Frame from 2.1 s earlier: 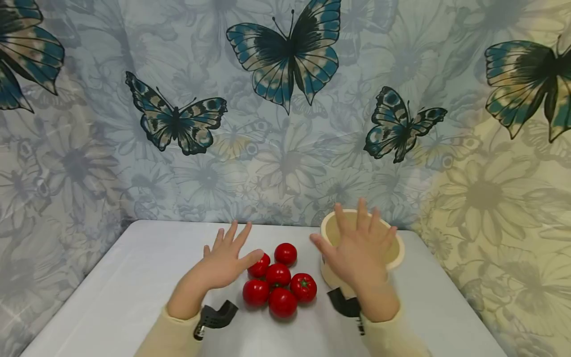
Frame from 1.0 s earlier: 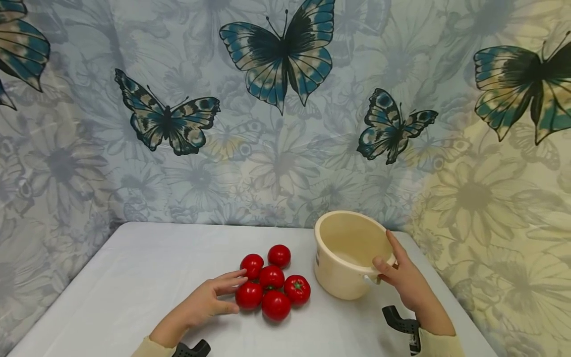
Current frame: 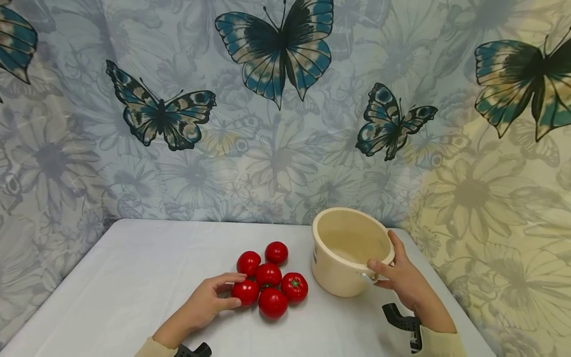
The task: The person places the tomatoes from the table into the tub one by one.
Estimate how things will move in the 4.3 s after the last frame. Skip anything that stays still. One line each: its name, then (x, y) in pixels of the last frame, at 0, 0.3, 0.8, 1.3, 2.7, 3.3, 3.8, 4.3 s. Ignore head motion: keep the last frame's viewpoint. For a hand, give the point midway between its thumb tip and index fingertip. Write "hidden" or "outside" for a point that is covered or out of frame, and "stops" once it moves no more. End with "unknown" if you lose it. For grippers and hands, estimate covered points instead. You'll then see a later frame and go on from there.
red tomato: (245, 293) (243, 292) (236, 283) (233, 237) (329, 222) (333, 253) hidden hidden
left hand: (252, 293) (248, 290) (239, 280) (232, 232) (336, 220) (339, 219) (337, 227) (301, 242)

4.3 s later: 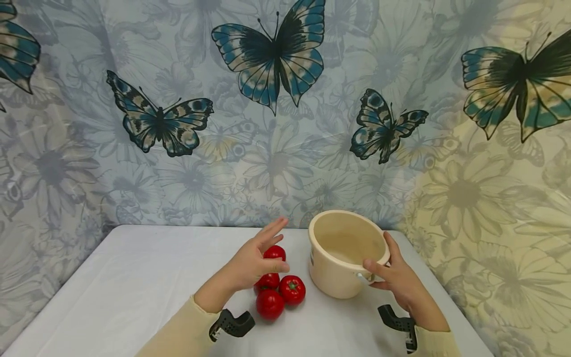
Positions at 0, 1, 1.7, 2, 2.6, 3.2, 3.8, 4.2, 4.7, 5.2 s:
red tomato: (245, 266) (245, 266) (245, 266) (245, 266) (248, 267) (244, 265) (240, 263) (237, 262) (234, 258) (255, 243)
left hand: (296, 243) (241, 250) (241, 268) (248, 269) (257, 267) (251, 264) (245, 261) (241, 259) (238, 254) (258, 237)

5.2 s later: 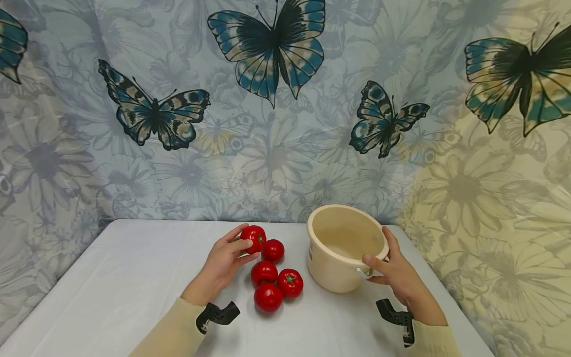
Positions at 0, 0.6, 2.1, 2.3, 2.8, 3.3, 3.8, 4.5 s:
red tomato: (253, 239) (290, 223) (328, 225) (328, 225) (330, 226) hidden hidden hidden
left hand: (256, 232) (297, 217) (337, 221) (337, 221) (337, 221) (338, 221) (337, 222) (279, 235)

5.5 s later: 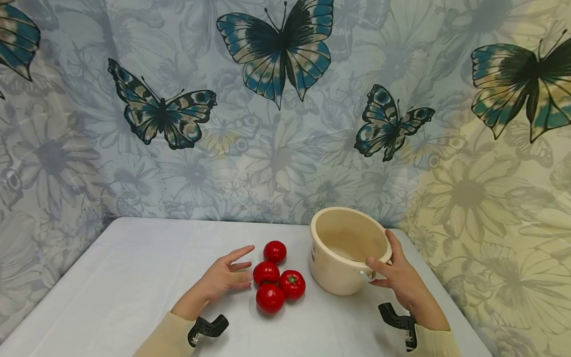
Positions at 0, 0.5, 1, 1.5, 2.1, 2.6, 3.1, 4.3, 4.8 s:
red tomato: (266, 274) (266, 274) (266, 274) (266, 274) (258, 271) (257, 272) (255, 272) (248, 262) (261, 248)
left hand: (261, 262) (265, 269) (271, 269) (273, 272) (267, 270) (268, 272) (265, 271) (254, 256) (264, 241)

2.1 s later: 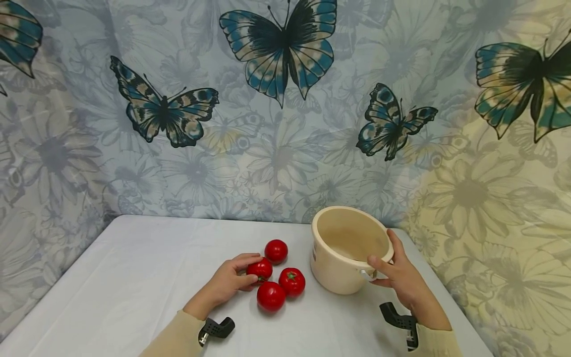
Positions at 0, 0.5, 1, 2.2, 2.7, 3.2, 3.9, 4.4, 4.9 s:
red tomato: (260, 270) (258, 270) (256, 271) (250, 260) (263, 247) (292, 231) (318, 222) (329, 225) (330, 225)
left hand: (269, 269) (269, 271) (267, 269) (255, 254) (266, 240) (298, 224) (326, 216) (339, 221) (339, 221)

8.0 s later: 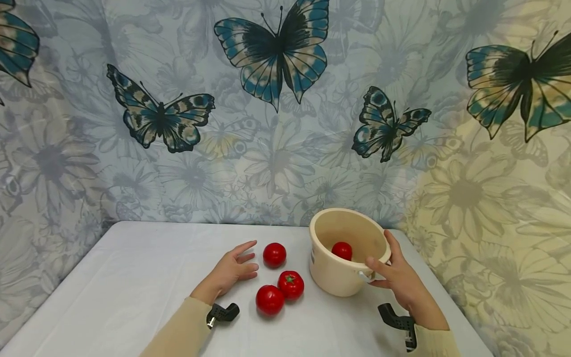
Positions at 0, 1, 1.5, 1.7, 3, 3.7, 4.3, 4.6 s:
red tomato: (274, 255) (276, 254) (275, 252) (272, 250) (276, 221) (301, 213) (323, 227) (327, 230)
left hand: (264, 256) (283, 254) (279, 252) (274, 248) (275, 217) (302, 207) (328, 220) (333, 225)

